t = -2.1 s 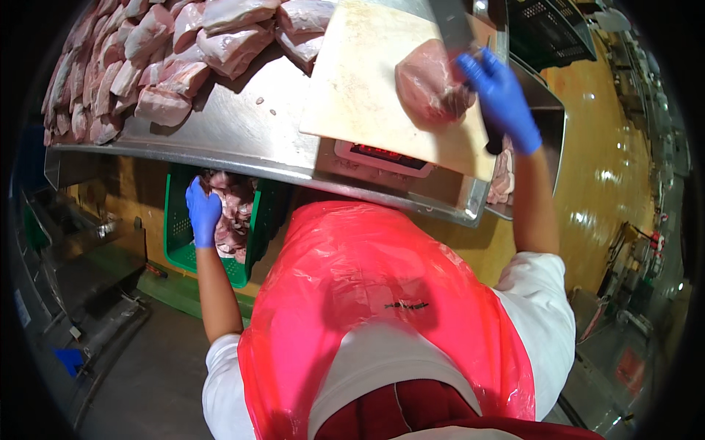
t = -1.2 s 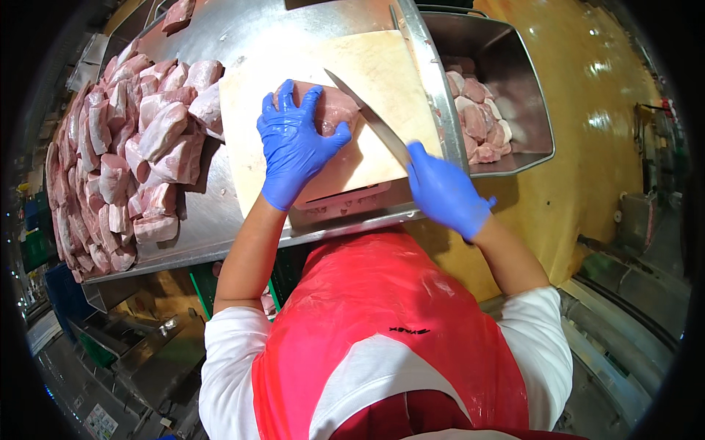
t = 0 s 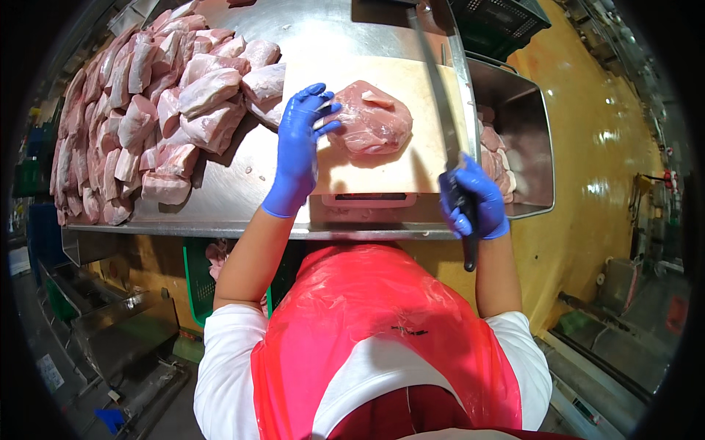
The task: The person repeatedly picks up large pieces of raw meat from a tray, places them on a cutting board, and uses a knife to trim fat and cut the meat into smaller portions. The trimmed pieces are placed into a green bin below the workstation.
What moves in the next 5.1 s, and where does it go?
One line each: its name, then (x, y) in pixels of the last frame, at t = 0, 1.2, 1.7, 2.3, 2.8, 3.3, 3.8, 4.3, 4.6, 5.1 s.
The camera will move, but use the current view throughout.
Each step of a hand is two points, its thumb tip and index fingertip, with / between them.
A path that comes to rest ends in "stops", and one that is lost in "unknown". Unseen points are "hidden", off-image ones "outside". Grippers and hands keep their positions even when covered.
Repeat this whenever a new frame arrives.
large black-handled knife: (446, 126) (537, 159) (472, 167) (428, 106) (431, 131) (384, 178) (336, 118) (327, 139) (381, 173) (389, 99)
oblong chunk of raw pork: (209, 91) (209, 91) (179, 85) (378, 131) (365, 120) (368, 116) (368, 116) (368, 116) (368, 116) (358, 123)
left hand: (320, 98)/(332, 84) (407, 98)/(410, 79) (175, 66)/(184, 64) (355, 143)/(336, 117) (339, 160)/(340, 129) (310, 180)/(309, 167) (332, 160)/(328, 159) (316, 173)/(311, 173) (234, 223)/(227, 220) (249, 221)/(246, 214)
right hand: (460, 169)/(449, 176) (539, 151)/(525, 146) (489, 152)/(476, 151) (423, 122)/(420, 123) (425, 164)/(428, 165) (426, 224)/(411, 186) (373, 176)/(366, 127) (375, 191)/(346, 145) (431, 215)/(414, 171) (399, 113)/(398, 95)

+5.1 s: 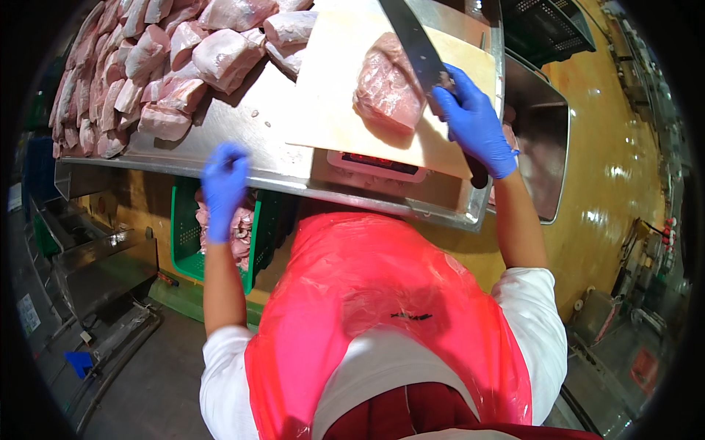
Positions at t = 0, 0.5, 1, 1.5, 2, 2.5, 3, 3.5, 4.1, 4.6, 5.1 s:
large black-handled knife: (430, 68) (439, 60) (392, 87) (409, 164) (367, 70) (358, 84) (417, 149) (451, 80) (408, 122) (369, 93) (448, 151)
oblong chunk of raw pork: (390, 85) (395, 92) (413, 89) (413, 89) (413, 89) (413, 89) (413, 89) (396, 89) (399, 81) stops
small pork trimming: hidden hidden hidden hidden (365, 106) (349, 104) (218, 113) hidden hidden hidden hidden
left hand: (247, 165)/(247, 157) (386, 99)/(371, 68) (357, 137)/(360, 122) (359, 113)/(357, 103) (356, 116)/(352, 114) (334, 106)/(328, 102) (223, 128)/(218, 124) (331, 127)/(317, 98) (352, 165)/(361, 156) (389, 137)/(390, 126) (379, 129)/(377, 118)
right hand: (437, 84)/(438, 67) (441, 59)/(438, 58) (399, 120)/(410, 81) (438, 222)/(433, 179) (388, 137)/(393, 90) (385, 162)/(375, 100) (444, 215)/(447, 178) (449, 79)/(446, 85) (434, 166)/(437, 147) (417, 135)/(398, 92) (500, 186)/(482, 154)

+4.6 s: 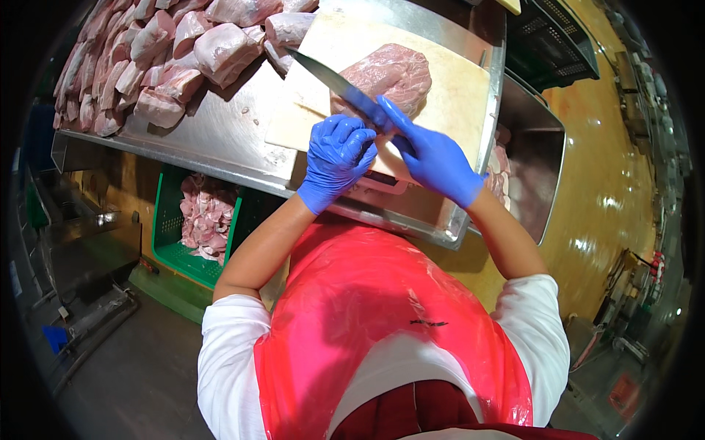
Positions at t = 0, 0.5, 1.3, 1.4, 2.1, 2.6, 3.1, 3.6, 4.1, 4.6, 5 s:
large black-handled knife: (355, 99) (430, 165) (425, 163) (429, 164) (396, 140) (426, 156) (431, 66) (368, 87) (438, 130) (358, 106) (425, 146)
oblong chunk of raw pork: (384, 84) (384, 84) (384, 84) (384, 84) (384, 84) (384, 84) (388, 88) (396, 93) stops
small pork trimming: hidden hidden (350, 129) (350, 129) (362, 132) (186, 183) hidden hidden hidden hidden hidden
small pork trimming: hidden hidden hidden hidden hidden hidden hidden hidden hidden (352, 121) (205, 180)
left hand: (371, 145)/(372, 134) (361, 135)/(359, 124) (335, 144)/(335, 134) (334, 146)/(334, 136) (352, 147)/(351, 141) (193, 191)/(190, 190) (377, 72)/(369, 51) (308, 107)/(311, 101) (353, 124)/(349, 114) (348, 140)/(341, 134) (206, 204)/(205, 198)
right hand: (399, 146)/(384, 100) (481, 205)/(465, 171) (488, 213)/(463, 181) (495, 216)/(470, 183) (451, 188)/(422, 148) (471, 202)/(462, 162) (423, 72)/(419, 73) (379, 138)/(388, 98) (438, 190)/(457, 140) (389, 178)/(373, 121) (433, 196)/(437, 175)

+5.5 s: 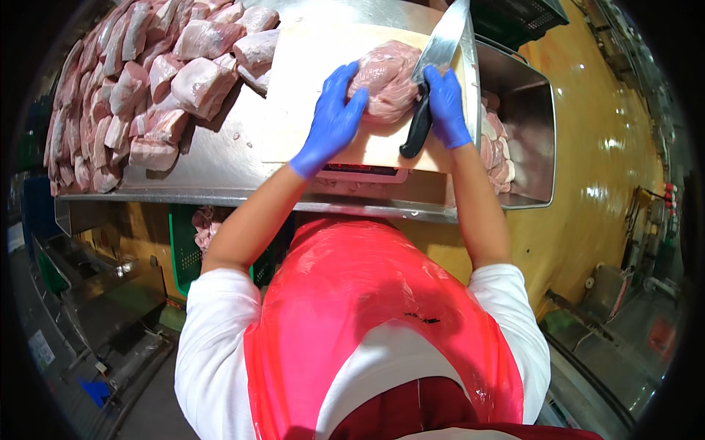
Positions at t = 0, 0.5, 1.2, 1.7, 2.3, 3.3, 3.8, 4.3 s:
large black-handled knife: (433, 60) (375, 120) (346, 98) (388, 130) (414, 57) (492, 131) (385, 56) (338, 83)
broad chunk of raw pork: (203, 87) (203, 87) (203, 87) (203, 87) (203, 87) (173, 84) (334, 79) (364, 66)
small pork trimming: hidden hidden (346, 110) (284, 119) hidden hidden hidden hidden
left hand: (362, 91)/(354, 69) (308, 127)/(307, 118) (335, 116)/(330, 112) (271, 127)/(265, 128) (367, 118)/(352, 98) (155, 74)/(152, 71) (332, 97)/(311, 63) (329, 112)/(327, 100)
right hand: (428, 67)/(422, 73) (400, 169)/(397, 124) (378, 153)/(366, 99) (444, 185)/(414, 146) (414, 63)/(405, 63) (483, 146)/(478, 142) (382, 66)/(375, 63) (362, 118)/(355, 75)

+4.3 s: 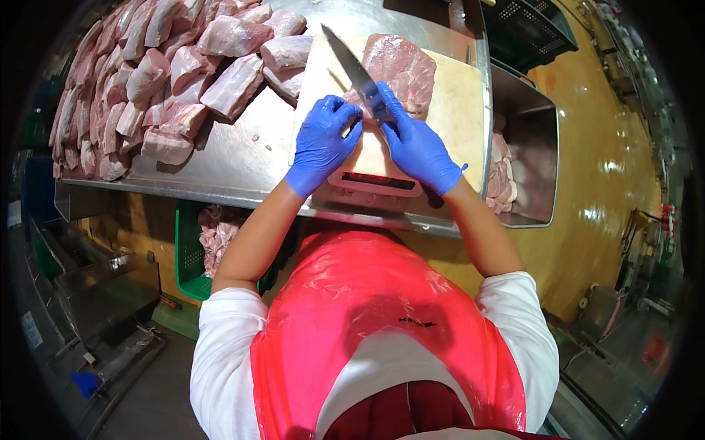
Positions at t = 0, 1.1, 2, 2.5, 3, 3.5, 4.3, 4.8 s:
large black-handled knife: (370, 96) (429, 171) (398, 108) (468, 166) (364, 92) (471, 166) (439, 178) (445, 68)
broad chunk of raw pork: (397, 77) (397, 77) (397, 77) (397, 77) (397, 77) (397, 77) (397, 77) (406, 89)
small pork trimming: (355, 101) (314, 89) hidden hidden hidden hidden hidden hidden
thick strip of pork trimming: hidden hidden hidden hidden (367, 112) (371, 120) (321, 93) hidden
left hand: (358, 122)/(358, 110) (301, 92)/(297, 92) (358, 132)/(359, 121) (352, 123)/(350, 111) (376, 150)/(384, 138) (349, 119)/(351, 110) (305, 88)/(304, 77) (227, 193)/(219, 186)
right hand: (390, 131)/(387, 90) (489, 236)/(462, 194) (409, 134)/(412, 130) (508, 196)/(509, 189) (381, 112)/(384, 106) (515, 202)/(514, 198) (472, 219)/(474, 214) (450, 62)/(442, 64)

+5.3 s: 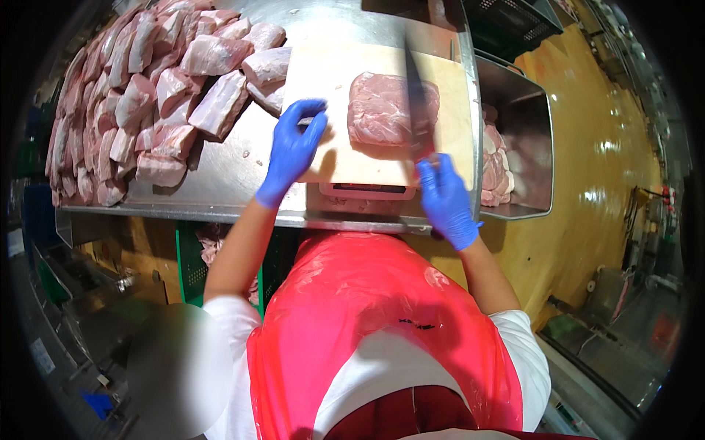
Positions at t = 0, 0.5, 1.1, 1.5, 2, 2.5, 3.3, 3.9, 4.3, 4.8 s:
large black-handled knife: (421, 126) (424, 189) (397, 160) (367, 109) (348, 120) (437, 161) (431, 109) (395, 181) (324, 88) (334, 112)
broad chunk of raw pork: (391, 110) (391, 110) (391, 110) (391, 110) (391, 110) (391, 110) (366, 102) stops
small pork trimming: hidden hidden (373, 150) (373, 152) (281, 170) (208, 190) hidden hidden hidden hidden
left hand: (323, 118)/(322, 103) (344, 156)/(340, 145) (354, 154)/(349, 146) (360, 154)/(356, 149) (366, 151)/(358, 148) (211, 205)/(212, 205) (334, 120)/(334, 102) (322, 120)/(315, 117) (329, 124)/(324, 118) (319, 137)/(314, 134)
right hand: (422, 166)/(424, 157) (476, 238)/(460, 203) (446, 211)/(418, 171) (407, 170)/(393, 117) (391, 158)/(359, 118) (473, 204)/(470, 180) (415, 149)/(417, 139) (447, 233)/(431, 188) (350, 133)/(343, 82) (382, 159)/(353, 119)

